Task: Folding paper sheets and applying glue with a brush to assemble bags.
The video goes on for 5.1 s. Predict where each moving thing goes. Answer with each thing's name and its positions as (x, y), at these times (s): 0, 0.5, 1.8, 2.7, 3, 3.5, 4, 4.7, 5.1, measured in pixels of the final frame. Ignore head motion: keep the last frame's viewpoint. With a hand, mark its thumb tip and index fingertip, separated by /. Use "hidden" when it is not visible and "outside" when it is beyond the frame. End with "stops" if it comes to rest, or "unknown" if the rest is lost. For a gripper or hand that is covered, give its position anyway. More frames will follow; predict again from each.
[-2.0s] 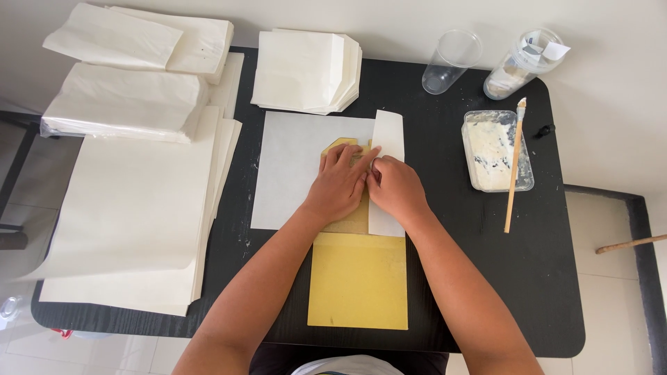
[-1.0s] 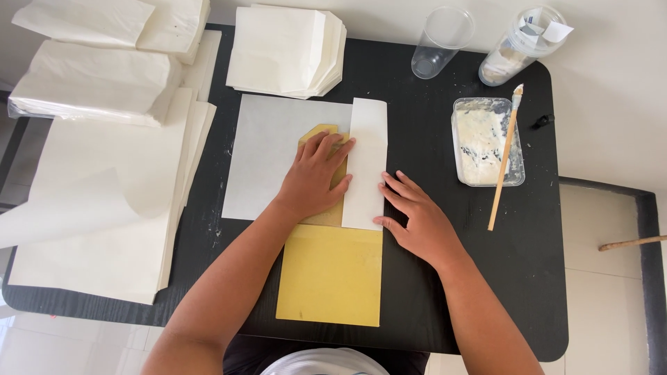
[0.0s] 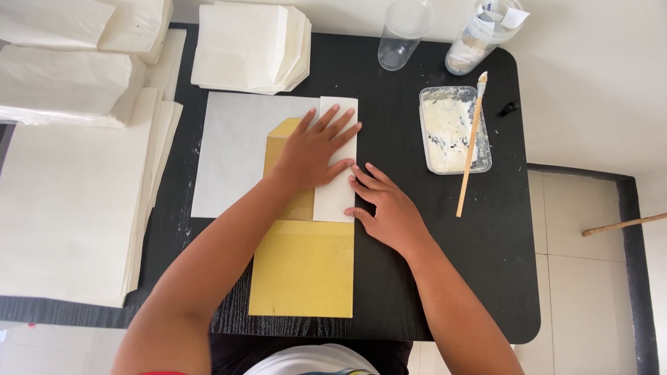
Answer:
white paper sheet: (266, 154) (261, 159) (262, 156) (259, 162) (258, 160) (292, 161) (307, 152) (311, 161) (311, 160)
left hand: (354, 163)/(360, 125) (314, 222)/(323, 193) (243, 158)/(221, 129) (221, 153)/(182, 117) (220, 148)/(223, 150) (283, 145)/(276, 164) (317, 169)/(311, 179) (320, 179)/(311, 137) (318, 179)/(310, 138)
right hand: (345, 212)/(350, 181) (345, 212)/(347, 180) (311, 154)/(325, 123) (312, 154)/(325, 123) (313, 153)/(325, 122) (314, 154)/(327, 122) (331, 146)/(329, 124) (330, 140)/(338, 110) (329, 136)/(347, 110)

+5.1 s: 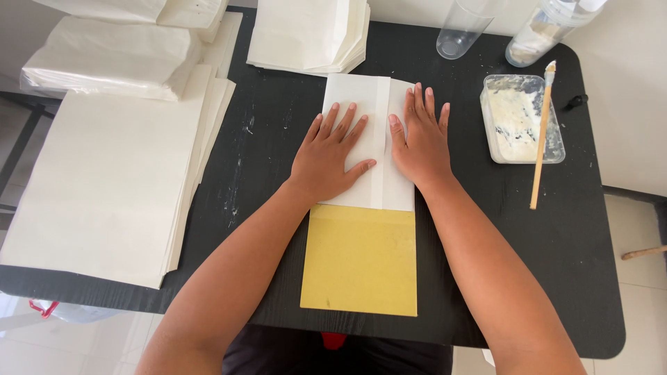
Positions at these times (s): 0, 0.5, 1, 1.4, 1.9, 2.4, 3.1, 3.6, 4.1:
white paper sheet: (367, 143) (373, 147) (386, 156) (387, 157) (387, 159) (382, 161) (381, 161) (400, 155) (401, 152)
left hand: (376, 161)/(367, 119) (388, 176)/(379, 136) (383, 182)/(384, 144) (392, 180)/(386, 141) (395, 177)/(391, 138) (375, 130)/(363, 93) (378, 128)/(359, 95) (396, 123)/(382, 89) (385, 189)/(377, 142)
right hand: (391, 115)/(407, 93) (397, 155)/(409, 127) (392, 165)/(407, 131) (394, 165)/(399, 135) (389, 163)/(396, 133) (392, 163)/(398, 134) (401, 151)/(415, 126) (409, 159)/(421, 125) (406, 153)/(425, 123)

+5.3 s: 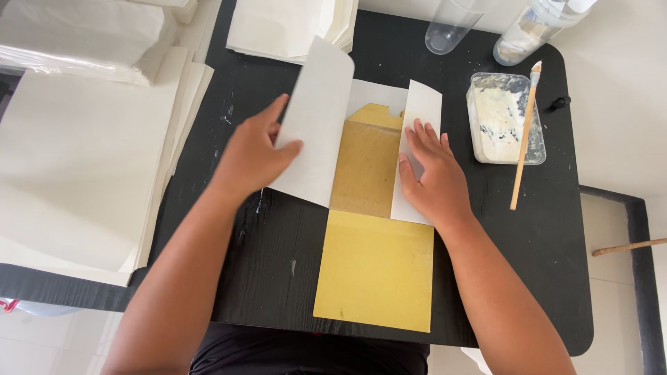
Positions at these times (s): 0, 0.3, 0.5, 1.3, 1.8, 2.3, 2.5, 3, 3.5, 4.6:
long wooden glue brush: (525, 136) (525, 136) (525, 136) (529, 133) (548, 128) (646, 124) (646, 128) (650, 109) (646, 108) (644, 110)
left hand: (298, 153)/(287, 101) (282, 143)/(277, 100) (368, 192)/(374, 149) (404, 207)/(403, 163) stops
right hand: (401, 156)/(405, 129) (393, 162)/(404, 136) (394, 162)/(405, 137) (529, 127)/(546, 113) (556, 132)/(551, 105) (589, 115)/(575, 115) (582, 114)/(568, 117) (574, 115)/(570, 118) (559, 115)/(552, 118) (569, 116)/(562, 118)

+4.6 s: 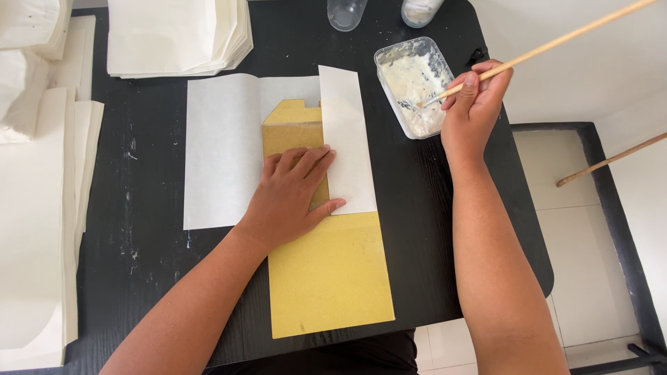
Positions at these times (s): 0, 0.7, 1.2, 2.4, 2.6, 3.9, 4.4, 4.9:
white paper sheet: (264, 147) (264, 147) (264, 147) (263, 148) (263, 149) (255, 157) (251, 148) (245, 137)
long wooden glue brush: (540, 50) (510, 52) (538, 57) (526, 55) (536, 62) (394, 98) (255, 64) (222, 89)
left hand: (342, 201)/(333, 156) (342, 201)/(332, 155) (342, 202)/(332, 155) (344, 204)/(319, 144) (345, 204)/(319, 144) (340, 256)/(328, 196) (341, 252)/(328, 192) (324, 244)/(280, 188)
right hand: (476, 71)/(472, 74) (462, 73)/(463, 74) (483, 68)/(483, 76) (482, 66)/(478, 75) (499, 64)/(490, 73) (371, 108)/(375, 108) (210, 116)/(231, 102) (185, 155)/(194, 136)

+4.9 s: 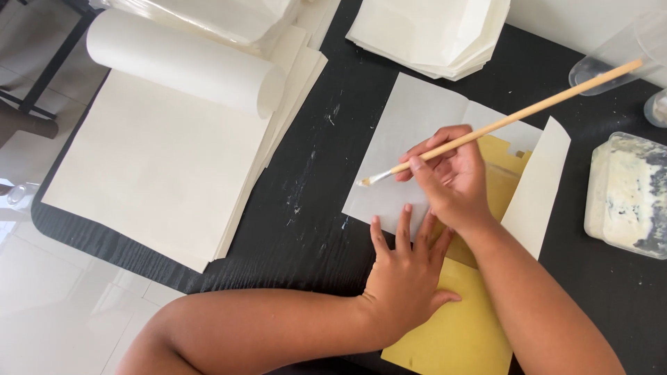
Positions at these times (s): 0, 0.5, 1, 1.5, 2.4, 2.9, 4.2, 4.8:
long wooden glue brush: (500, 124) (485, 161) (472, 159) (472, 129) (499, 160) (493, 119) (497, 117) (519, 133)
left hand: (459, 297)/(450, 223) (456, 297)/(433, 230) (455, 299)/(434, 233) (457, 300)/(445, 228) (455, 299)/(439, 227) (457, 302)/(451, 225) (464, 307)/(453, 223) (464, 302)/(451, 216)
right hand: (411, 160)/(430, 148) (388, 198)/(396, 184) (384, 202)/(389, 191) (394, 178)/(412, 167) (396, 186)/(409, 179) (411, 160)/(429, 153) (417, 149)/(432, 146) (422, 148)/(436, 145)

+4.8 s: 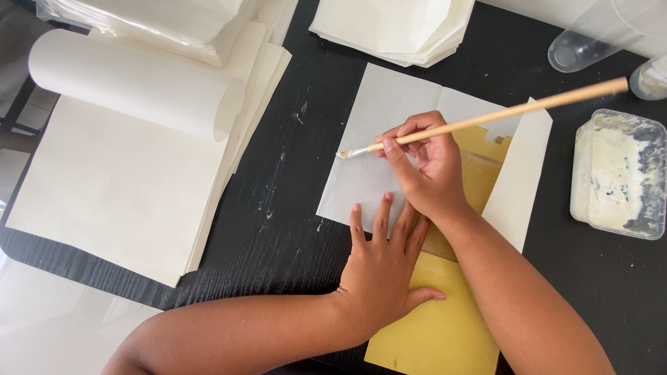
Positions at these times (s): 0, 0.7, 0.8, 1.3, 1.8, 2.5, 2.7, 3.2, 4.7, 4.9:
white paper sheet: (415, 152) (416, 141) (417, 147) (416, 153) (418, 148) (427, 175) (433, 177) (441, 176) stops
long wooden glue brush: (484, 119) (476, 159) (464, 165) (488, 145) (471, 175) outside outside outside outside outside
left hand: (445, 296)/(427, 209) (444, 296)/(422, 211) (444, 294)/(416, 215) (445, 296)/(427, 209) (443, 297)/(417, 213) (457, 292)/(447, 226) (464, 308)/(470, 250) (459, 311)/(492, 275) stops
right hand: (386, 142)/(400, 137) (371, 169)/(383, 169) (367, 191)/(375, 186) (389, 143)/(397, 144) (360, 196)/(364, 188) outside outside outside outside outside

